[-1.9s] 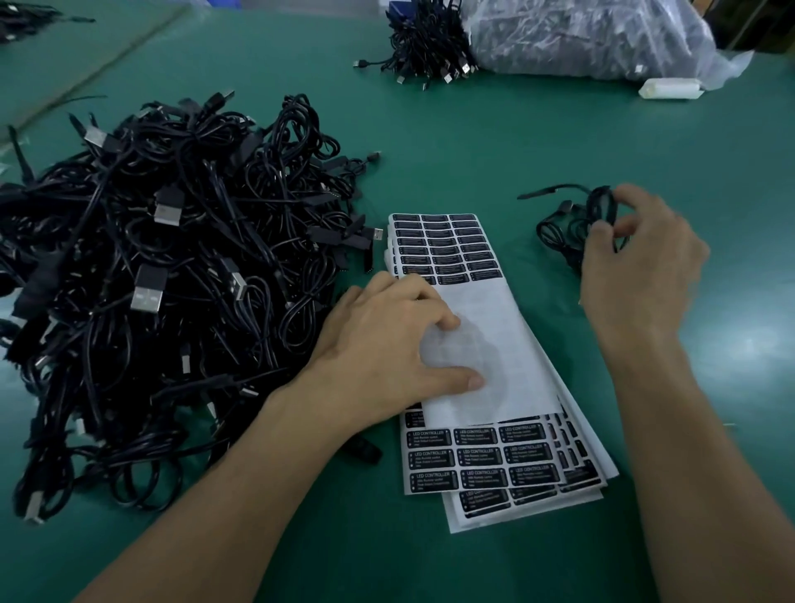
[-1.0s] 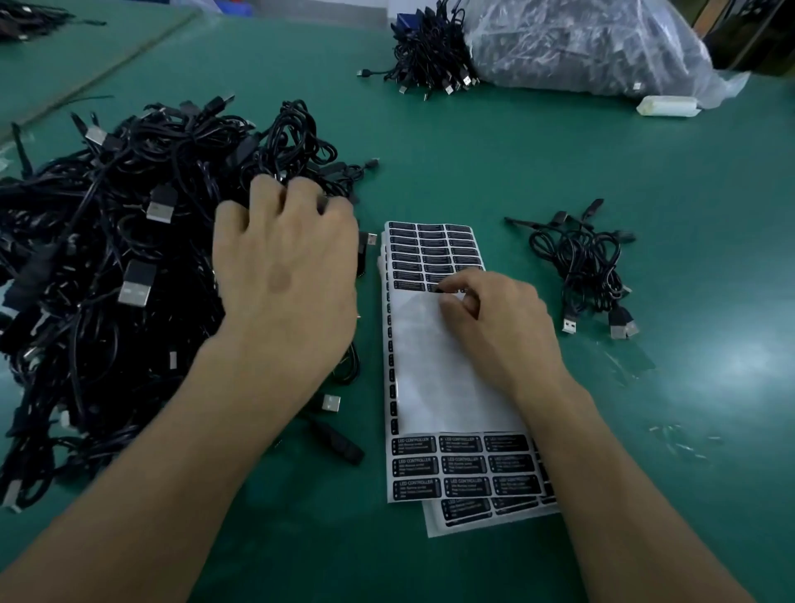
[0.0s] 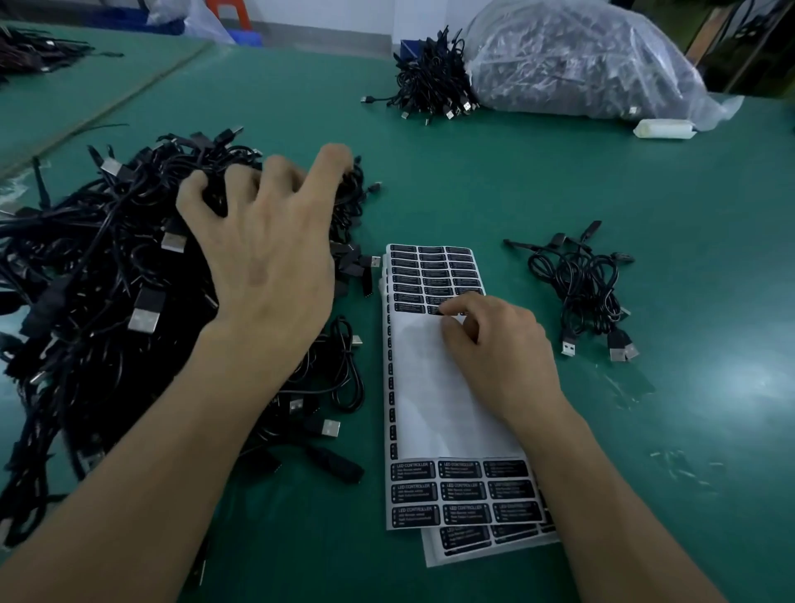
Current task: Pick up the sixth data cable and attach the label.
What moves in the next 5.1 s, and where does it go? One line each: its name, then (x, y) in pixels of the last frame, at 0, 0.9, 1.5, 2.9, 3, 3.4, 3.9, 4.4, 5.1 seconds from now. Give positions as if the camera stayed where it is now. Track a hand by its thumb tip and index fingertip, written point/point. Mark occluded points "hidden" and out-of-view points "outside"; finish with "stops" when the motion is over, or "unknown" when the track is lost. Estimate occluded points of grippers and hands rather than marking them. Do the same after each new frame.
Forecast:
partly used label sheet: (442, 343) (442, 343) (442, 343) (442, 343) (442, 343) (442, 343) (464, 362) (448, 355) (433, 364)
coiled black USB cable: (345, 193) (412, 273) (521, 247) (424, 341) (407, 335) (411, 336) (408, 293) (389, 275) (386, 271)
left hand: (287, 228)/(325, 163) (389, 269)/(377, 277) (344, 306)/(333, 314) (401, 254)/(424, 292) (398, 248)/(423, 285) (375, 247)/(408, 248) (411, 286)/(424, 316) (452, 320)/(400, 308) (431, 310)/(386, 306)
right hand: (449, 314)/(440, 307) (440, 289)/(449, 245) (573, 253)/(569, 257) (440, 304)/(460, 305) (419, 323)/(436, 327) (479, 279)/(482, 280) (444, 334)/(469, 319) (455, 306)/(444, 311) (438, 313)/(455, 288)

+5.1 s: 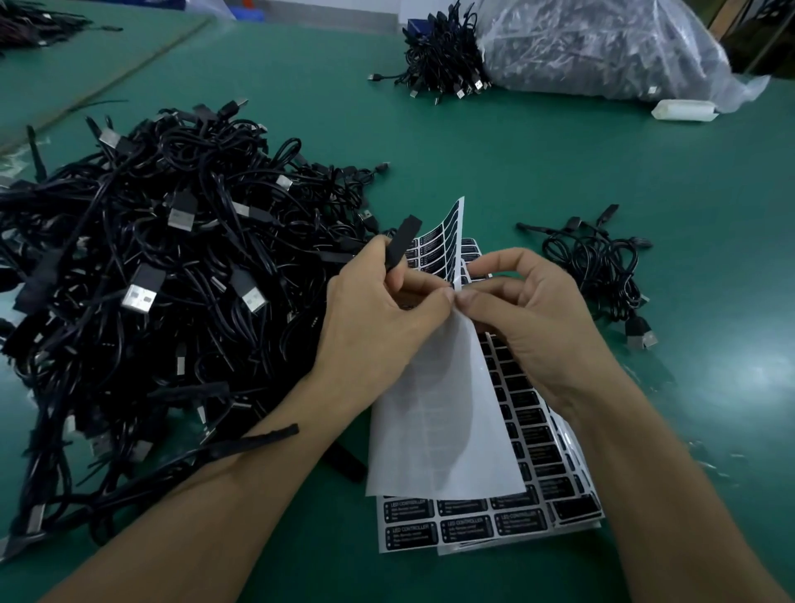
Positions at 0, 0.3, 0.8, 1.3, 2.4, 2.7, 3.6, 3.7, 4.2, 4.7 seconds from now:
partly used label sheet: (447, 348) (445, 350) (450, 354) (441, 365) stops
coiled black USB cable: (397, 251) (397, 253) (383, 247) (381, 246) (391, 250) (390, 249) (392, 249) (393, 252) (451, 285) (446, 269)
small black label sticker: hidden hidden (436, 299) (440, 297) (447, 280) (451, 277) (453, 278) (461, 273) (496, 221) (505, 221)
left hand: (443, 293)/(398, 287) (451, 295)/(395, 290) (420, 284)/(376, 286) (416, 287)/(377, 286) (435, 274)/(390, 290) (431, 291)/(388, 293) (439, 281)/(392, 289) (430, 256)/(404, 289) (445, 285)/(471, 319) (441, 279)/(458, 305)
right hand: (451, 297)/(469, 270) (452, 295)/(469, 276) (485, 297)/(489, 282) (429, 304)/(450, 299) (447, 293)/(441, 303) (453, 284)/(455, 309) (454, 283)/(456, 299) (460, 277)/(464, 297) (457, 271)/(491, 228) (479, 249)/(498, 237)

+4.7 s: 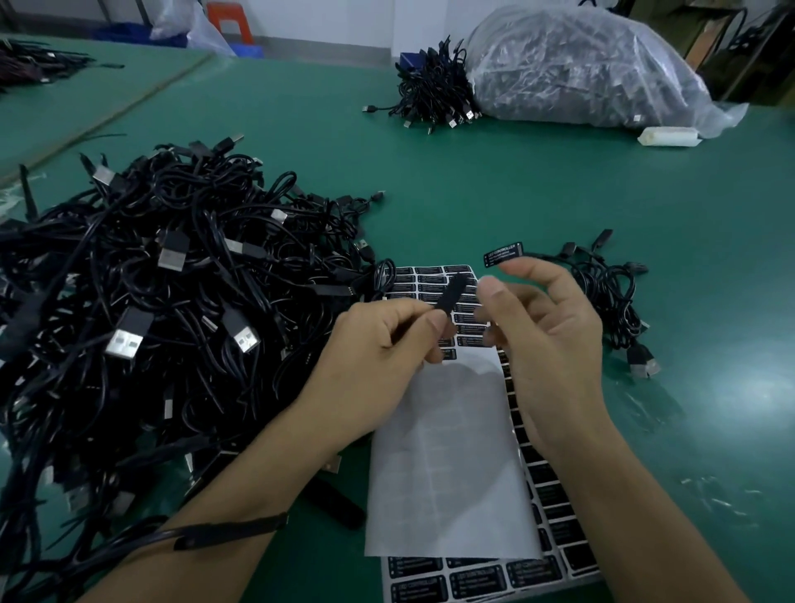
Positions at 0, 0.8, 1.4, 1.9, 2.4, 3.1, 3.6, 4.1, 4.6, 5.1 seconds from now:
coiled black USB cable: (445, 302) (447, 311) (448, 314) (448, 315) (447, 312) (446, 315) (447, 314) (446, 315) (437, 321) (438, 323)
small black label sticker: (503, 254) (460, 295) (458, 299) (457, 302) (457, 297) (457, 300) (457, 298) (456, 299) (444, 307) (447, 308)
left hand: (439, 311)/(458, 339) (445, 317)/(462, 339) (444, 323)/(465, 348) (443, 324)/(458, 347) (441, 320)/(453, 341) (443, 322)/(459, 347) (443, 322)/(458, 350) (443, 323)/(454, 351) (429, 328)/(450, 352) (431, 329)/(449, 355)
right hand: (478, 281)/(497, 269) (465, 299)/(457, 316) (464, 300)/(459, 317) (462, 302)/(458, 320) (462, 298)/(461, 315) (459, 299)/(456, 316) (460, 298)/(458, 317) (457, 300)/(456, 317) (447, 310)/(445, 321) (445, 309)/(449, 323)

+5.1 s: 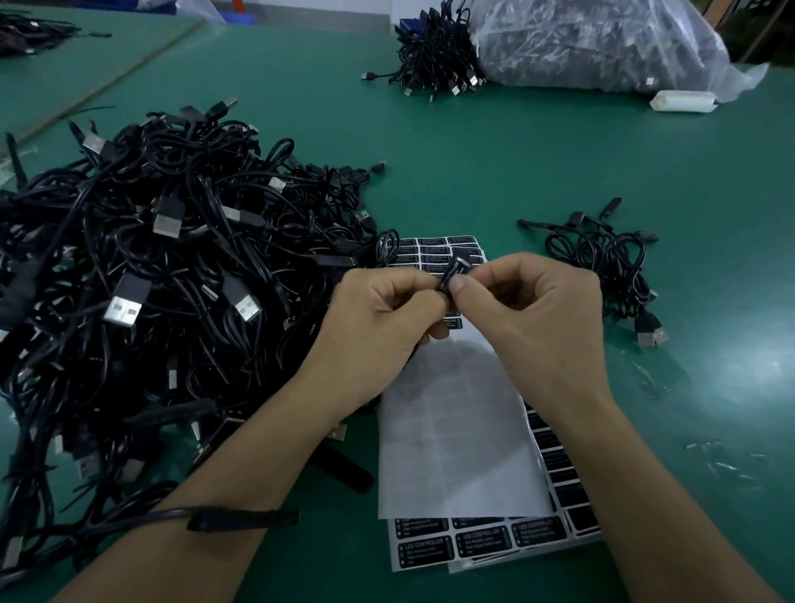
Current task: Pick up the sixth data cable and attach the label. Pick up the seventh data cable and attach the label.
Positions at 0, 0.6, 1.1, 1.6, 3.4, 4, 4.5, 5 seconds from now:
coiled black USB cable: (445, 288) (447, 283) (453, 274) (395, 332) (620, 241) stops
coiled black USB cable: hidden hidden hidden hidden hidden (315, 239) (341, 134) (324, 161)
small black label sticker: (453, 275) (457, 269) (463, 265) (413, 217) hidden hidden hidden hidden
left hand: (437, 297)/(455, 322) (443, 291)/(457, 317) (457, 281)/(452, 319) (410, 237)/(440, 245) unknown
right hand: (452, 277)/(456, 290) (449, 269)/(487, 234) (470, 257)/(464, 260) (397, 344)/(395, 316) (297, 274)/(310, 249) (300, 282)/(312, 266) (430, 88)/(407, 90) (439, 173)/(420, 188)

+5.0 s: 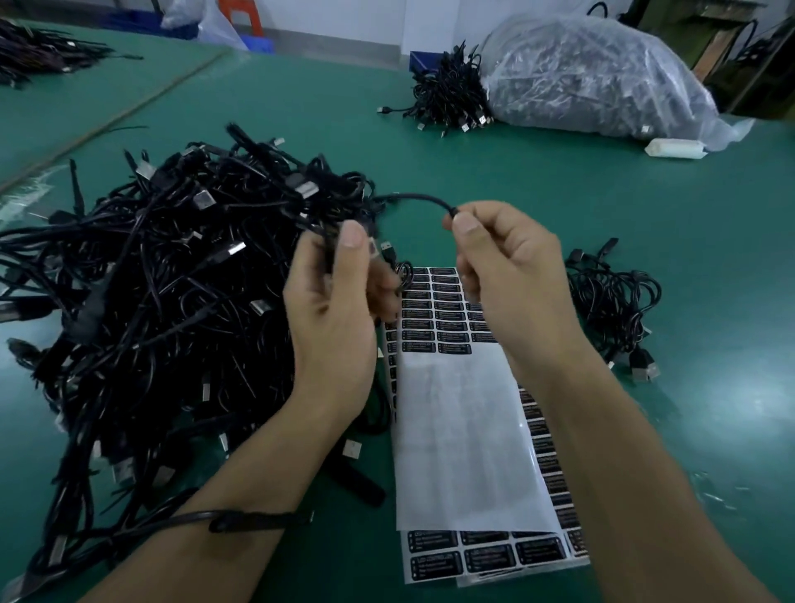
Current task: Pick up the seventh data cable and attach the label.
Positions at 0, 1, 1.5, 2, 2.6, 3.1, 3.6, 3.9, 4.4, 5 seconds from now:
partly used label sheet: (462, 388) (462, 388) (462, 388) (462, 388) (462, 388) (462, 388) (473, 387) (490, 381) (498, 387) (502, 401)
coiled black USB cable: (360, 205) (346, 185) (511, 350) (451, 379) (410, 388) (391, 390) (422, 445) (427, 446) (431, 460) (419, 461)
left hand: (355, 219)/(374, 252) (339, 228)/(346, 248) (367, 232)/(445, 240) (468, 313)/(473, 341) (458, 297)/(464, 330) (438, 303)/(451, 330) (453, 323)/(436, 347) (481, 356)/(438, 341) (509, 419)/(450, 358) (510, 447)/(449, 371)
right hand: (459, 218)/(442, 231) (383, 210)/(357, 222) (495, 225)/(478, 191) (484, 293)/(485, 229) (479, 299)/(501, 265) (485, 302)/(494, 264) (459, 355)/(493, 297) (481, 345)/(502, 292) (486, 343)/(528, 311) (464, 362)/(485, 342)

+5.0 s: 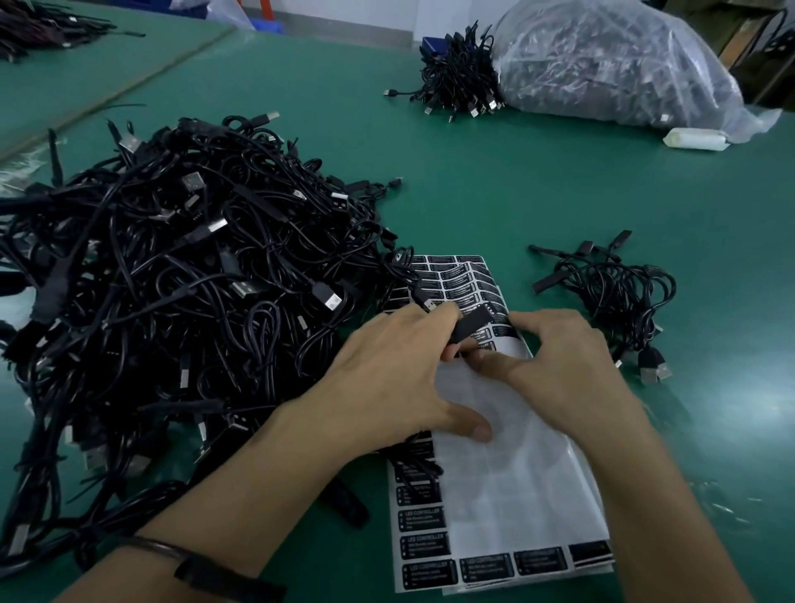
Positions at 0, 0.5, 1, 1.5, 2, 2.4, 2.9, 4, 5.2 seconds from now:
partly used label sheet: (497, 395) (496, 376) (478, 378) (468, 383) (467, 385) (467, 384) (480, 391) (461, 394) (461, 394)
coiled black USB cable: (407, 455) (402, 450) (410, 439) (412, 436) (417, 426) (418, 432) (418, 412) (421, 416) (417, 441)
small black label sticker: hidden hidden hidden hidden hidden hidden (446, 327) (459, 291) (504, 226)
left hand: (504, 444)/(443, 361) (479, 395)/(443, 336) (473, 340)/(431, 328) (464, 335)/(431, 328) (434, 314)/(403, 319) (467, 336)/(430, 325) (422, 309)/(388, 312) (443, 308)/(399, 305) (448, 297)/(457, 344)
right hand: (460, 353)/(484, 334) (498, 332)/(499, 270) (476, 345)/(496, 273) (478, 333)/(500, 271) (486, 334)/(503, 275) (472, 335)/(487, 275) (482, 343)/(502, 281) (462, 301)/(458, 307) (464, 286)/(503, 232)

